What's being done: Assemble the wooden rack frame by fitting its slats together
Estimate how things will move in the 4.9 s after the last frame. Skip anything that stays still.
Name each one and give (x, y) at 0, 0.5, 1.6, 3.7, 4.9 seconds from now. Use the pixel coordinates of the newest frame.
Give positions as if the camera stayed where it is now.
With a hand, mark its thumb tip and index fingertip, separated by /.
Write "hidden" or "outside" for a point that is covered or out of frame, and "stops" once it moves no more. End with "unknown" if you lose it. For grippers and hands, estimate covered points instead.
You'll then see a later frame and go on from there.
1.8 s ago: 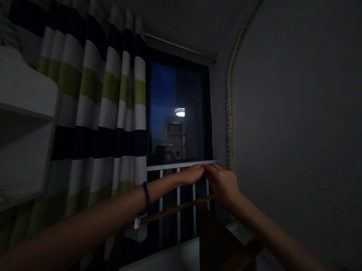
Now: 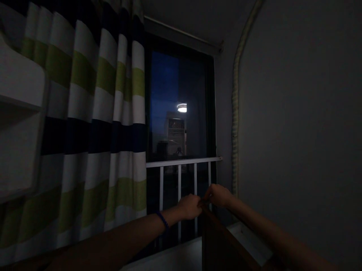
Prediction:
long wooden slat: hidden (43, 258) (80, 248) stops

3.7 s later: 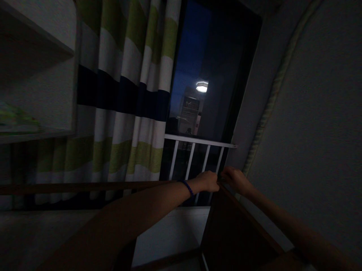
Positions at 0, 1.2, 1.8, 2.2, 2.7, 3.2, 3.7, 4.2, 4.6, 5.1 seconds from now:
left hand: (219, 188)/(214, 185) (217, 188)/(213, 185) (220, 188)/(214, 184) (218, 188)/(214, 184) (218, 188)/(214, 185) (219, 188)/(214, 184) (218, 191)/(213, 192) (227, 170)/(222, 173) (222, 184)/(219, 182) (218, 169)/(214, 169)

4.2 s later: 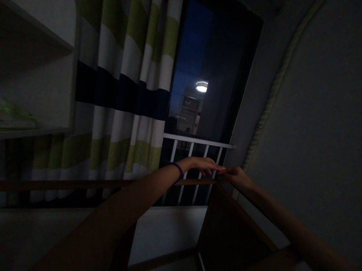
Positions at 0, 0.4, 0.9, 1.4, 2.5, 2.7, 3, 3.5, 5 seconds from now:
left hand: (225, 170)/(220, 173) (220, 183)/(216, 181) (216, 168)/(212, 169) (222, 176)/(219, 176) (221, 177)/(219, 178) unknown

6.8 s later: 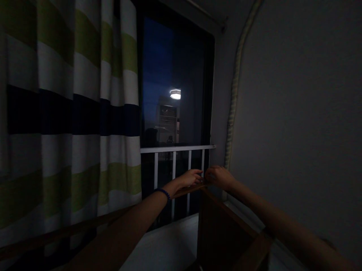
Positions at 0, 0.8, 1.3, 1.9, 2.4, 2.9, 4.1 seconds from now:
long wooden slat: (116, 215) (117, 215) (123, 209) (123, 209) (123, 211) (123, 211) (116, 213)
left hand: (202, 177)/(204, 175) (182, 207)/(176, 211) (181, 207)/(177, 211) (180, 206)/(176, 211) (175, 208)/(170, 211) (177, 208)/(173, 210) (178, 207)/(174, 210)
right hand: (208, 177)/(206, 178) (201, 174)/(198, 179) (202, 173)/(198, 175) (202, 170)/(203, 176) (199, 174)/(196, 177) (201, 171)/(202, 179) (203, 183)/(194, 175)

